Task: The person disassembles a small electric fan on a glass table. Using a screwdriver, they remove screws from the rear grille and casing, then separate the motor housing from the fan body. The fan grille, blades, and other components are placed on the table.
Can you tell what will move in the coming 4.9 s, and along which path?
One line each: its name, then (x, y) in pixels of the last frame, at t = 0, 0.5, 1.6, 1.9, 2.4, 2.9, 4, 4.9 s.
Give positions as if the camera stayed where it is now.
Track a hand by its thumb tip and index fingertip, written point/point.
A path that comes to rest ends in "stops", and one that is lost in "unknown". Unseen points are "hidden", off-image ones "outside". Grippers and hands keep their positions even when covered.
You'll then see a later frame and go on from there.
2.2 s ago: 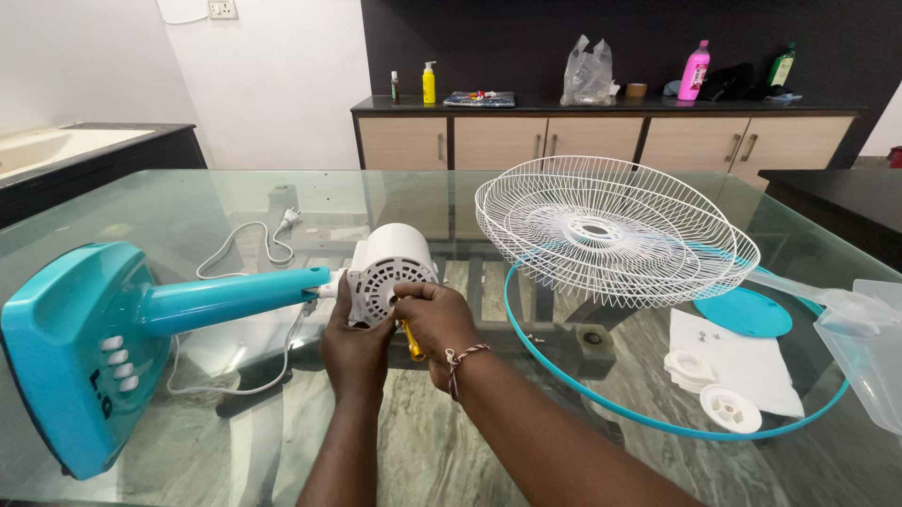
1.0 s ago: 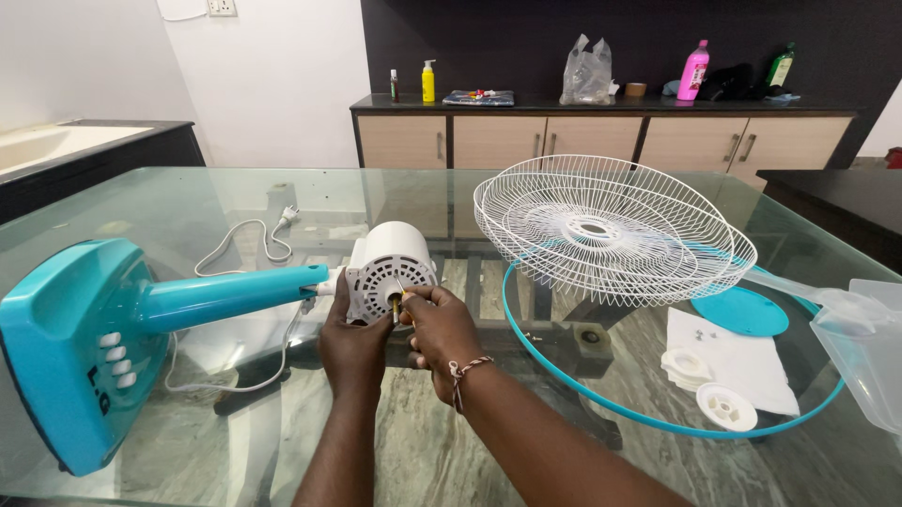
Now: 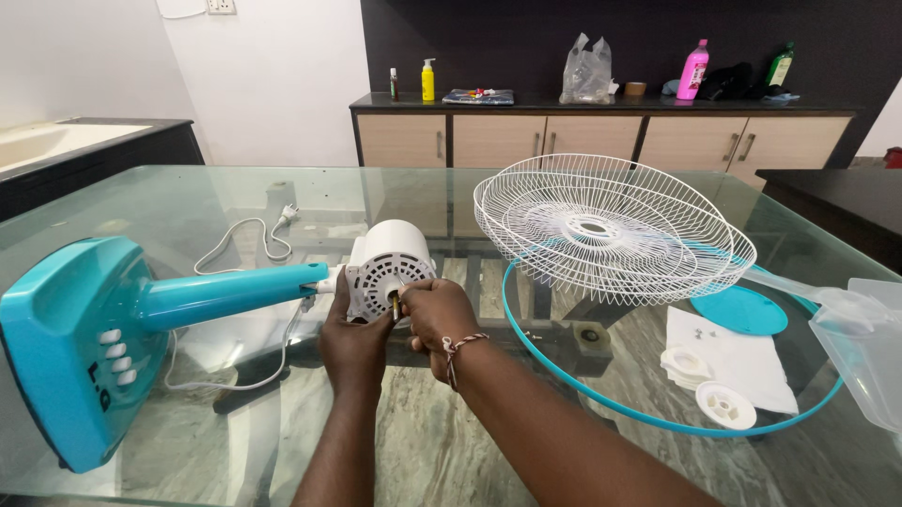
yellow screwdriver: (406, 290) (408, 286) (412, 294) (416, 298) (405, 290) (409, 296) (435, 281) (404, 269)
left hand: (399, 308)/(344, 269) (396, 303)/(325, 278) (396, 321)/(343, 266) stops
right hand: (402, 291)/(400, 297) (401, 294)/(414, 287) (409, 305)/(414, 282) (407, 303)/(422, 302) (411, 299)/(417, 313) (401, 306)/(407, 300) (402, 285)/(418, 291) (394, 280)/(414, 281)

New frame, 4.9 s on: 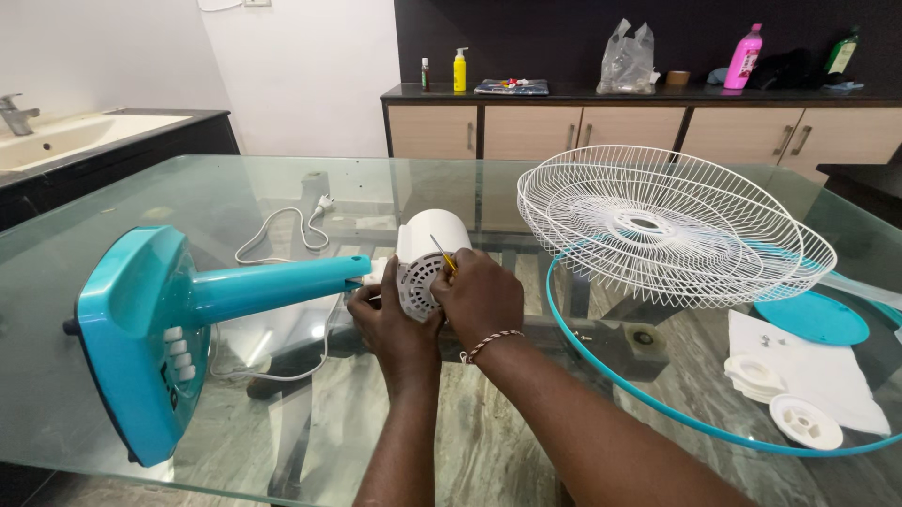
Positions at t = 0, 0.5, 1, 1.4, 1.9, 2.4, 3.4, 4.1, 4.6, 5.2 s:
yellow screwdriver: (450, 262) (453, 257) (458, 271) (456, 258) (463, 261) (460, 269) (466, 261) (466, 261) (470, 270) (462, 260)

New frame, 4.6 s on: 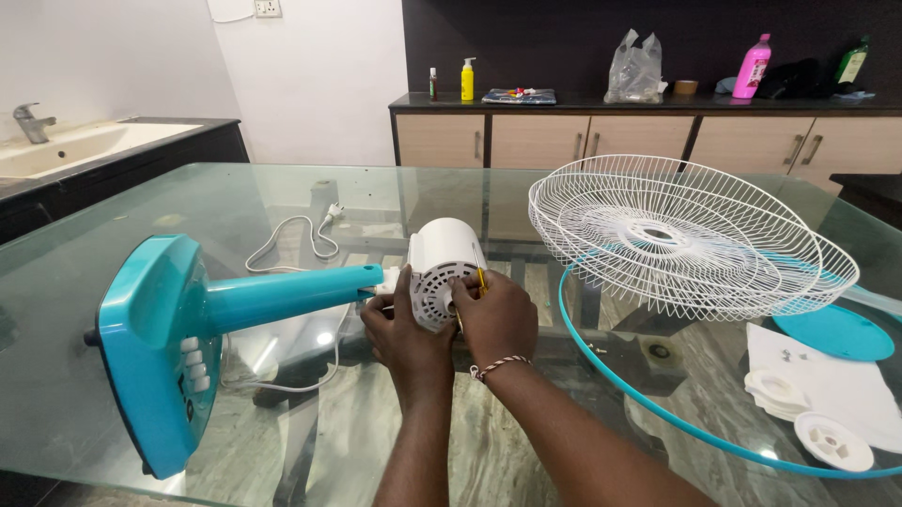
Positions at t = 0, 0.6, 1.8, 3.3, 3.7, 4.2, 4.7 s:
yellow screwdriver: (482, 280) (474, 270) (460, 270) (613, 331) (571, 313) (503, 319) (513, 308)
left hand: (454, 325)/(404, 270) (455, 323)/(406, 271) (453, 324)/(404, 271) (452, 329)/(405, 273) (446, 331)/(402, 275) (446, 330)/(399, 294) (459, 327)/(401, 298)
right hand: (452, 283)/(466, 291) (451, 290)/(463, 287) (453, 286)/(471, 284) (597, 348)/(609, 351) (551, 311)/(556, 321) (472, 320)/(498, 286) (478, 309)/(484, 296)

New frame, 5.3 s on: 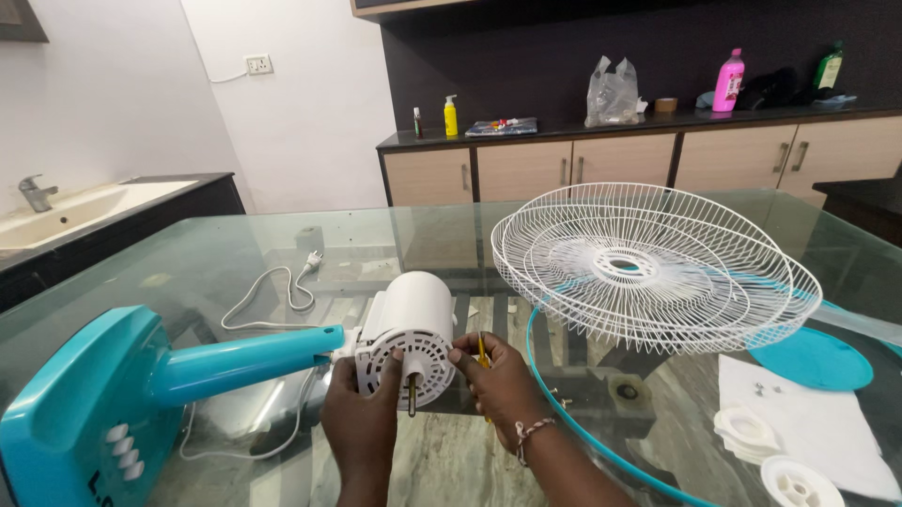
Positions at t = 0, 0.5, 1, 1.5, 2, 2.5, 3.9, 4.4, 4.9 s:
yellow screwdriver: (483, 355) (476, 352) (479, 339) (493, 337) (489, 330) (489, 325) (472, 331) (497, 333) (469, 330)
white perforated motor cover: (410, 368) (406, 364) (417, 362) (432, 360) (425, 356) (423, 356) (434, 362) stops
left hand: (395, 358)/(379, 373) (385, 358)/(365, 352) (387, 354)/(368, 357) (397, 350)/(398, 357) (396, 338)/(393, 326) (392, 339)/(400, 319) (434, 338)/(430, 316) stops
right hand: (447, 355)/(451, 353) (442, 349)/(450, 354) (448, 337)/(448, 334) (456, 328)/(457, 324) (457, 331)/(462, 332) (458, 330)/(459, 333) (456, 331)/(454, 320) (467, 338)/(466, 333) (465, 330)/(463, 330)

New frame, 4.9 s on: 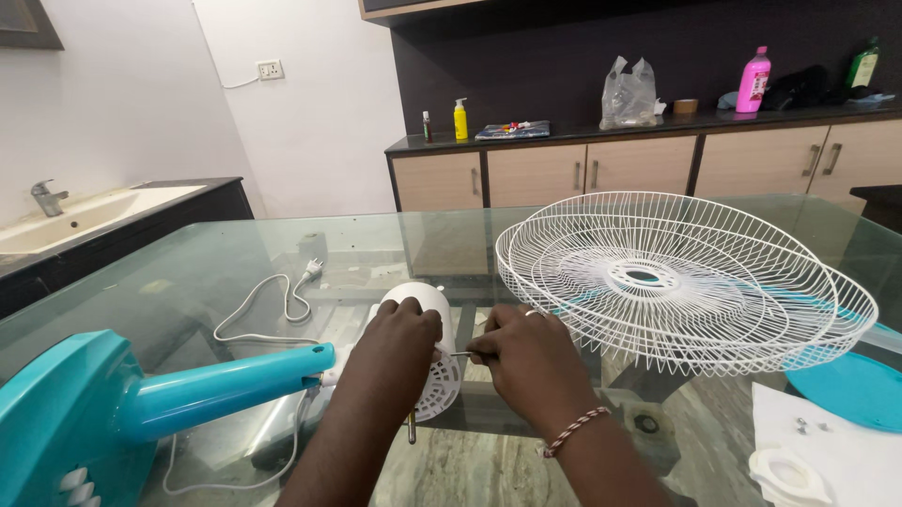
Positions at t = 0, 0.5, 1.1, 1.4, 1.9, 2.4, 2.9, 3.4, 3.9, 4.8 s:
teal fan body with white motor housing: (204, 392) (209, 394) (191, 417) (186, 419) (189, 415) (197, 420) (185, 427) (178, 431) (183, 438) (221, 405)
yellow screwdriver: (476, 355) (465, 363) (482, 374) (484, 367) (479, 362) (494, 360) (489, 354) (479, 353) (486, 355) (502, 315)
white perforated motor cover: (435, 386) (443, 397) (426, 380) (421, 378) (421, 376) (426, 384) (425, 374) (410, 380) (416, 382) (405, 338)
left hand: (435, 357)/(432, 341) (450, 375)/(430, 349) (418, 353)/(427, 329) (404, 355)/(403, 339) (412, 343)/(404, 330) (440, 346)/(432, 320) (414, 353)/(404, 307) (369, 386)/(344, 369) (366, 401)/(343, 349) (363, 338)/(374, 322)
right hand: (472, 355)/(470, 354) (492, 371)/(486, 379) (444, 388)/(453, 377) (450, 373)/(453, 374) (453, 360)/(457, 370) (459, 348)/(456, 354) (459, 344)/(463, 352) (450, 349)/(454, 360) (459, 344)/(452, 365) (478, 299)/(475, 344)

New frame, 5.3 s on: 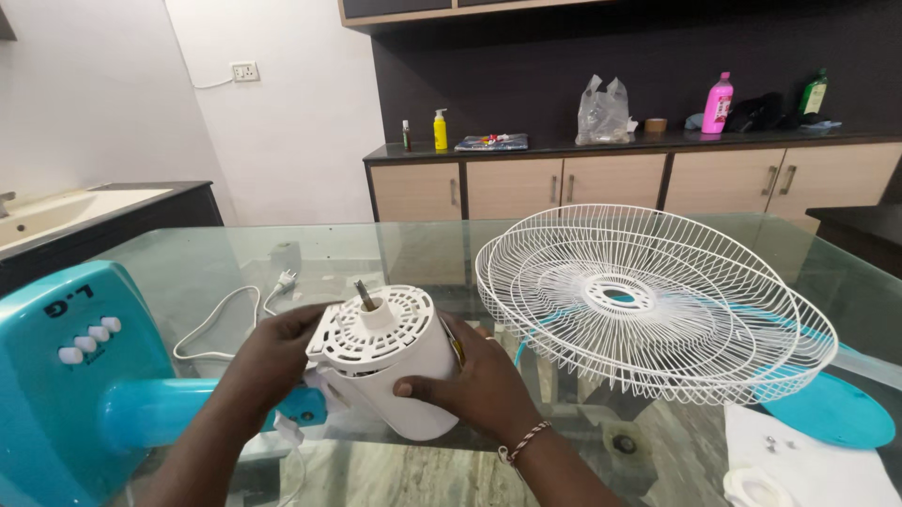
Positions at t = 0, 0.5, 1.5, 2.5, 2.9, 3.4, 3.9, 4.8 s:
teal fan body with white motor housing: (176, 407) (171, 406) (203, 406) (181, 403) (185, 392) (265, 399) (253, 400) (247, 401)
white perforated motor cover: (376, 325) (382, 318) (392, 320) (397, 317) (408, 308) (391, 305) (380, 305) (372, 268)
left hand: (330, 332)/(340, 320) (396, 360)/(347, 297) (417, 355)/(376, 293) (430, 355)/(374, 278) (429, 345)/(408, 295) (418, 319)/(416, 294) (420, 323)/(398, 292) (415, 309)/(395, 216)

